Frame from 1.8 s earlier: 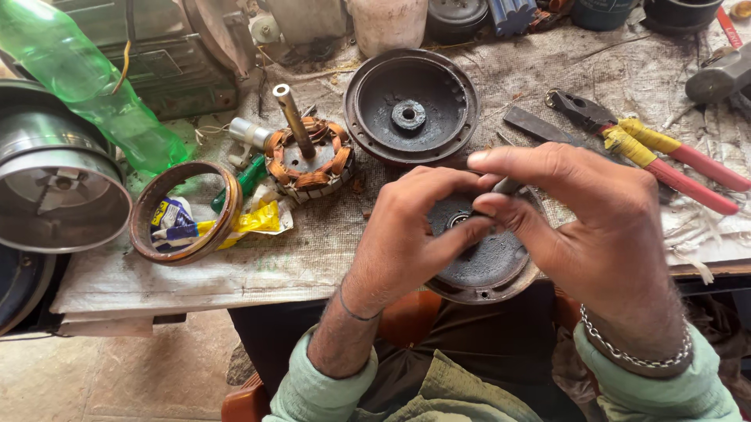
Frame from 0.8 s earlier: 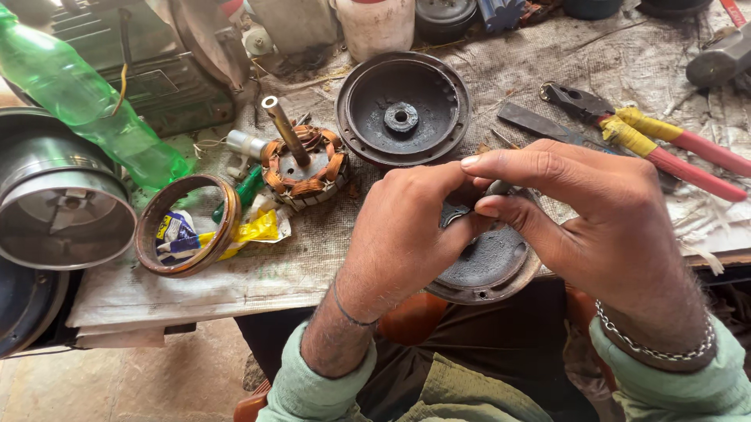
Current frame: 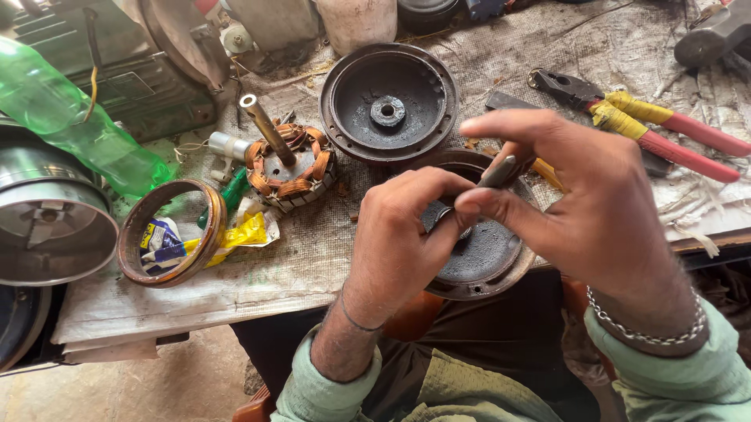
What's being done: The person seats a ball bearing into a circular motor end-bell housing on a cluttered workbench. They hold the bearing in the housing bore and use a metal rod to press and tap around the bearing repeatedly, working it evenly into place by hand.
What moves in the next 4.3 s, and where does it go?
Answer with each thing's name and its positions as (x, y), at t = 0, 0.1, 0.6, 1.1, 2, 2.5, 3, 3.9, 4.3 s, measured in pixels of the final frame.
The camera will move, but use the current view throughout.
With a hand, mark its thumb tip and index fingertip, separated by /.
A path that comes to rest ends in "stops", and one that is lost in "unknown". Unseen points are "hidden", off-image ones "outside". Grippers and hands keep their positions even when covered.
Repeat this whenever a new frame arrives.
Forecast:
left hand: (477, 208)/(472, 187) (467, 210)/(470, 184) (467, 212)/(472, 179) (479, 227)/(473, 178) (457, 223)/(473, 184) (470, 214)/(472, 181) (476, 237)/(471, 183) (486, 219)/(469, 188) (477, 217)/(461, 179)
right hand: (463, 203)/(473, 132) (485, 187)/(468, 150) (458, 199)/(484, 173) (466, 199)/(485, 174) (460, 216)/(466, 170) (465, 215)/(487, 174) (475, 203)/(485, 170) (486, 197)/(471, 173) (469, 202)/(472, 176)

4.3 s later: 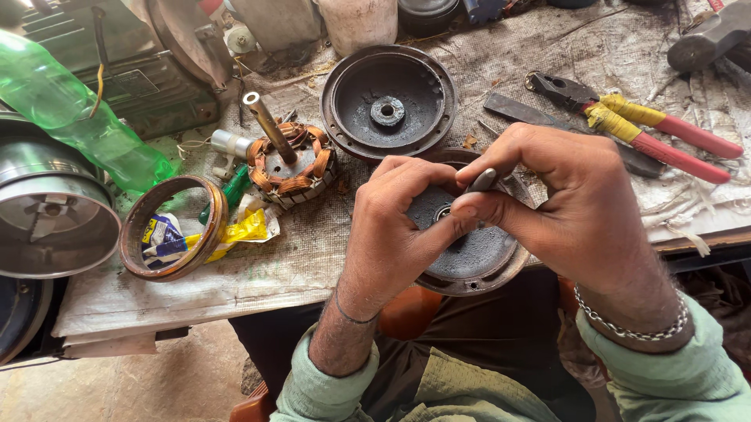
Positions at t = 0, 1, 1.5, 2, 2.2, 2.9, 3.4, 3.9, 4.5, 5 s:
left hand: (474, 217)/(459, 179) (479, 224)/(461, 166) (476, 220)/(461, 165) (471, 207)/(462, 158) (473, 206)/(451, 140) (479, 205)/(451, 130) (473, 210)/(456, 141) (472, 216)/(457, 139) (462, 203)/(444, 144) (460, 210)/(430, 161)
right hand: (467, 201)/(469, 175) (486, 197)/(472, 177) (454, 211)/(464, 183) (455, 196)/(477, 170) (455, 199)/(466, 165) (464, 201)/(487, 174) (476, 195)/(469, 164) (469, 203)/(476, 173) (454, 196)/(461, 169) (461, 201)/(444, 172)

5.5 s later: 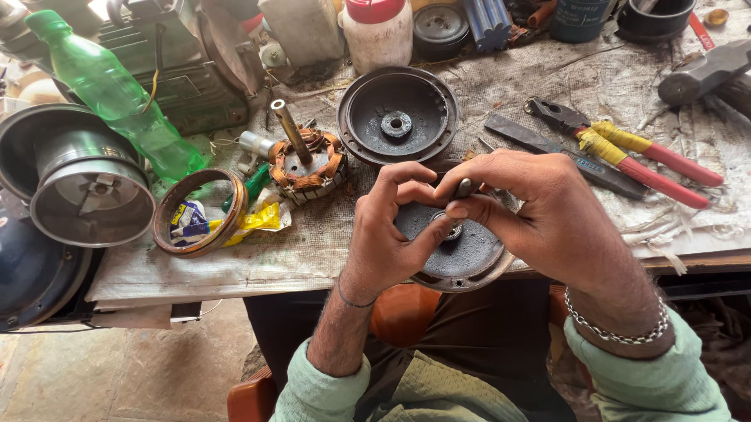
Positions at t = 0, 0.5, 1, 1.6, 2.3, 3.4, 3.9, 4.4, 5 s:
dark metal rod (punch): (461, 192) (463, 193) (456, 185) (463, 189) (475, 194) (477, 199) (475, 185) stops
left hand: (455, 220)/(431, 173) (454, 222)/(433, 175) (449, 216)/(429, 173) (452, 220)/(436, 176) (450, 222)/(462, 202) (476, 221)/(469, 194) (482, 223)/(470, 170) (456, 213)/(441, 127) (466, 220)/(447, 121)
right hand: (454, 214)/(445, 189) (455, 214)/(446, 191) (446, 207)/(439, 184) (449, 211)/(451, 186) (484, 210)/(461, 181) (467, 213)/(486, 181) (465, 198)/(471, 167) (477, 201)/(463, 177) (485, 208)/(464, 172)

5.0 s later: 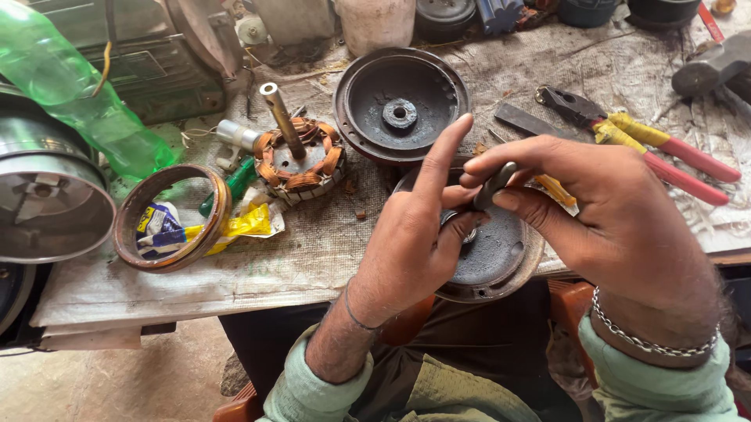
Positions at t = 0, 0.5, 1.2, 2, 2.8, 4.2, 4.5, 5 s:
dark metal rod (punch): (492, 188) (510, 184) (503, 189) (500, 179) (501, 189) (496, 184) (497, 180) (499, 177)
left hand: (475, 218)/(460, 110) (487, 216)/(460, 117) (492, 213)/(468, 117) (478, 214)/(463, 118) (476, 213)/(465, 122) (489, 217)/(476, 160) (483, 219)/(480, 173) (478, 208)/(489, 170)
right hand: (502, 206)/(481, 167) (487, 201)/(501, 156) (482, 202)/(513, 181) (476, 200)/(508, 162) (510, 191)/(496, 154) (466, 182)/(495, 156) (460, 191)/(495, 147) (495, 193)/(495, 146)

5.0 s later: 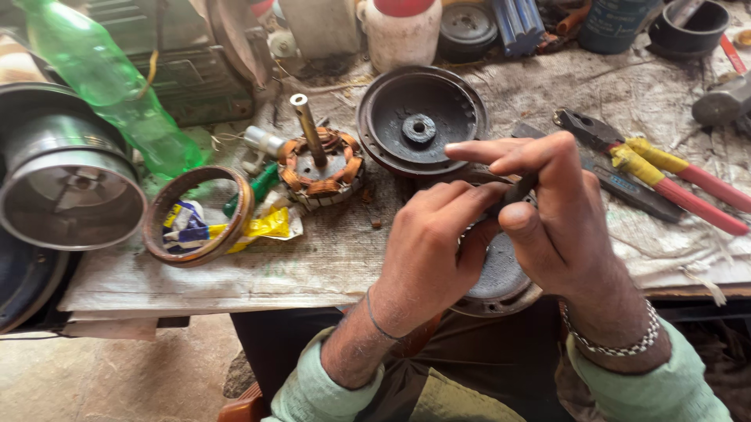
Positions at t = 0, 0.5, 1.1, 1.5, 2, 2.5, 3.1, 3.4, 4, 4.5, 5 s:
dark metal rod (punch): (514, 195) (514, 198) (501, 187) (503, 175) (501, 178) (505, 186) (505, 181) (505, 177) hidden hidden hidden
left hand: (491, 224)/(504, 188) (487, 228)/(502, 187) (485, 224)/(496, 173) (486, 224)/(490, 176) (489, 224)/(492, 164) (490, 232)/(488, 190) (487, 247)/(490, 202) (491, 245)/(492, 202) (485, 233)/(503, 192) (481, 230)/(500, 192) (485, 226)/(501, 186)
right hand: (509, 209)/(511, 164) (493, 227)/(502, 168) (482, 236)/(502, 113) (436, 248)/(452, 168) (437, 252)/(458, 166) (441, 270)/(465, 165) (442, 272)/(463, 159) (452, 269)/(464, 164) (516, 197)/(476, 166) (488, 202)/(470, 163) (487, 201)/(471, 154)

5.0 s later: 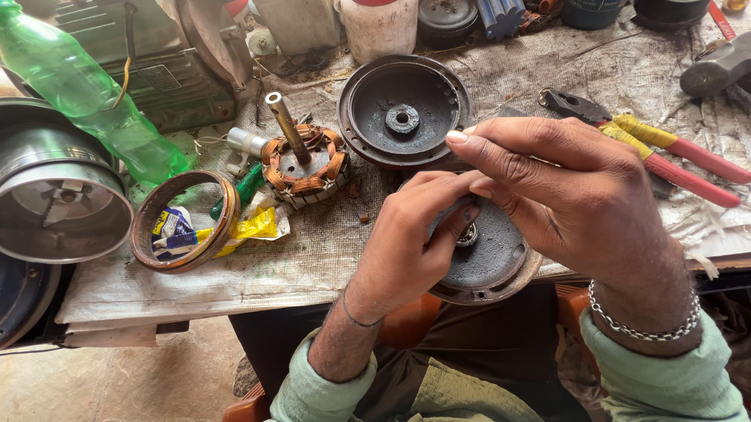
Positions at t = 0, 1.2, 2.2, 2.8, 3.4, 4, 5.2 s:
dark metal rod (punch): hidden (498, 174) (484, 210) (483, 200) (495, 189) (497, 188) (505, 180)
left hand: (475, 214)/(488, 172) (471, 215)/(467, 171) (409, 205)/(397, 179) (416, 199)/(399, 177) (432, 208)/(416, 181) (430, 207)/(414, 180) (418, 202)/(402, 178)
right hand: (474, 189)/(452, 141) (502, 177)/(492, 147) (472, 233)/(473, 197) (471, 223)/(478, 190) (480, 220)/(478, 193) (480, 211)/(483, 191) (489, 202)/(493, 182)

